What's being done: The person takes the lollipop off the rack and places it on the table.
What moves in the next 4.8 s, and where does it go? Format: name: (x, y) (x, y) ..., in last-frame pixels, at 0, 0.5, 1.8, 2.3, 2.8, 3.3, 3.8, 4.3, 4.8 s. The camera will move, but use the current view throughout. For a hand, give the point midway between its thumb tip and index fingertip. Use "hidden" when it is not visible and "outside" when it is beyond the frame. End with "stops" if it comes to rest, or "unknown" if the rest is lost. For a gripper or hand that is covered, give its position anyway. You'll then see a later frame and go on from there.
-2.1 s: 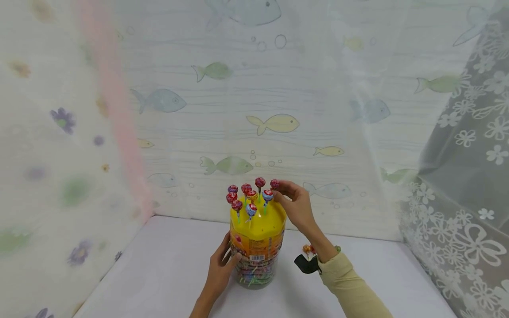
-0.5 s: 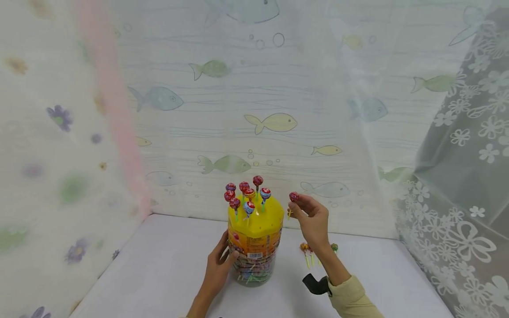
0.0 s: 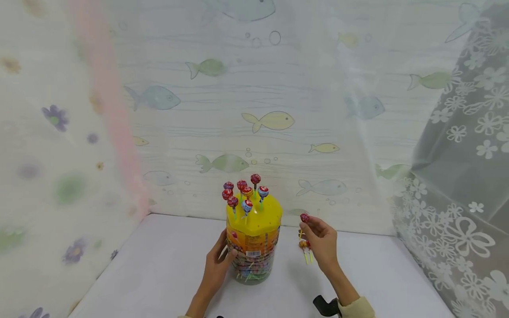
dark red lollipop with yellow stick: (304, 218) (315, 233) (343, 247) (339, 246) stops
right hand: (300, 221) (311, 236) (342, 252) (340, 250) (339, 254) (315, 241) (284, 220) (265, 212) (251, 210)

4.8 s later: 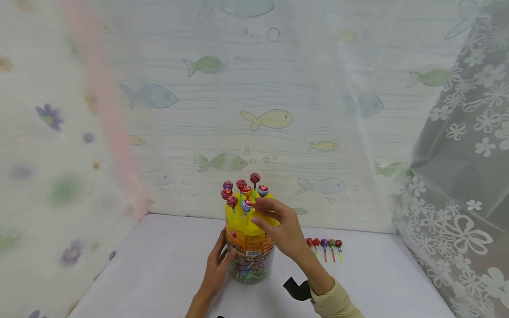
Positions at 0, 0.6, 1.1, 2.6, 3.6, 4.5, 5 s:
blue lollipop with yellow stick: (247, 206) (246, 206) (246, 204) (283, 231) (348, 242) (345, 245) (345, 245)
right hand: (251, 209) (243, 208) (242, 204) (279, 230) (346, 242) (348, 248) (323, 232)

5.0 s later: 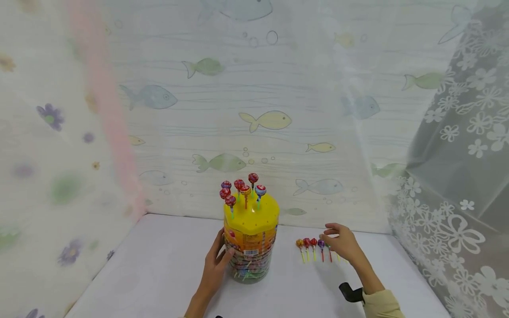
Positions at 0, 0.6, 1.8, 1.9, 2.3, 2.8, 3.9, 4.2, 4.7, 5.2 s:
blue lollipop with green stick: (261, 191) (261, 191) (260, 191) (260, 191) (260, 191) (263, 186) (288, 214) (292, 230) (299, 251) (303, 256)
right hand: (320, 232) (283, 206) (254, 193) (253, 193) (254, 192) (256, 187) (282, 215) (286, 231) (294, 250) (298, 257)

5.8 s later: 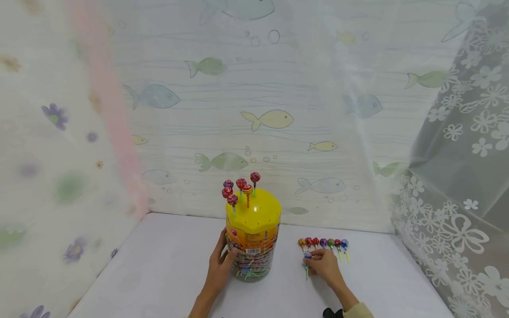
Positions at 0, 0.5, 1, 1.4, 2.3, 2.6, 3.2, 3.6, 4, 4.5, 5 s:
dark red lollipop with green stick: (255, 178) (255, 178) (255, 178) (255, 178) (255, 178) (254, 177) (255, 176) (259, 173) (270, 179) (295, 195) (310, 222)
right hand: (305, 258) (309, 256) (307, 247) (290, 213) (256, 183) (253, 181) (252, 181) (255, 177) (267, 183) (290, 199) (306, 225)

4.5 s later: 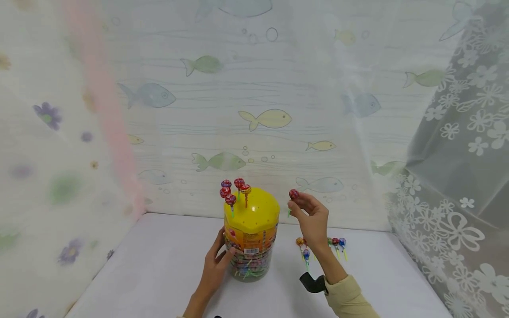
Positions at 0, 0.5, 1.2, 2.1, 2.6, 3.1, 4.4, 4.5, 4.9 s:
dark red lollipop with green stick: (293, 194) (309, 221) (314, 249) (312, 254) stops
right hand: (289, 198) (305, 225) (313, 246) (312, 258) (315, 261) (303, 242) (246, 195) (245, 193) (241, 191)

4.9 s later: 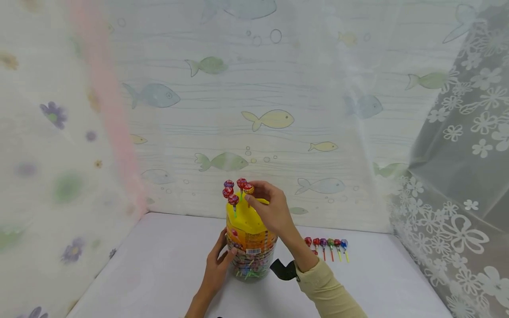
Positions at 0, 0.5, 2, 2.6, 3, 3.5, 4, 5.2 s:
orange lollipop with red stick: (249, 189) (249, 188) (280, 200) (304, 223) (317, 236) (324, 248) (323, 254) (321, 256)
right hand: (244, 191) (245, 191) (277, 201) (301, 225) (314, 237) (322, 247) (321, 255) (322, 258)

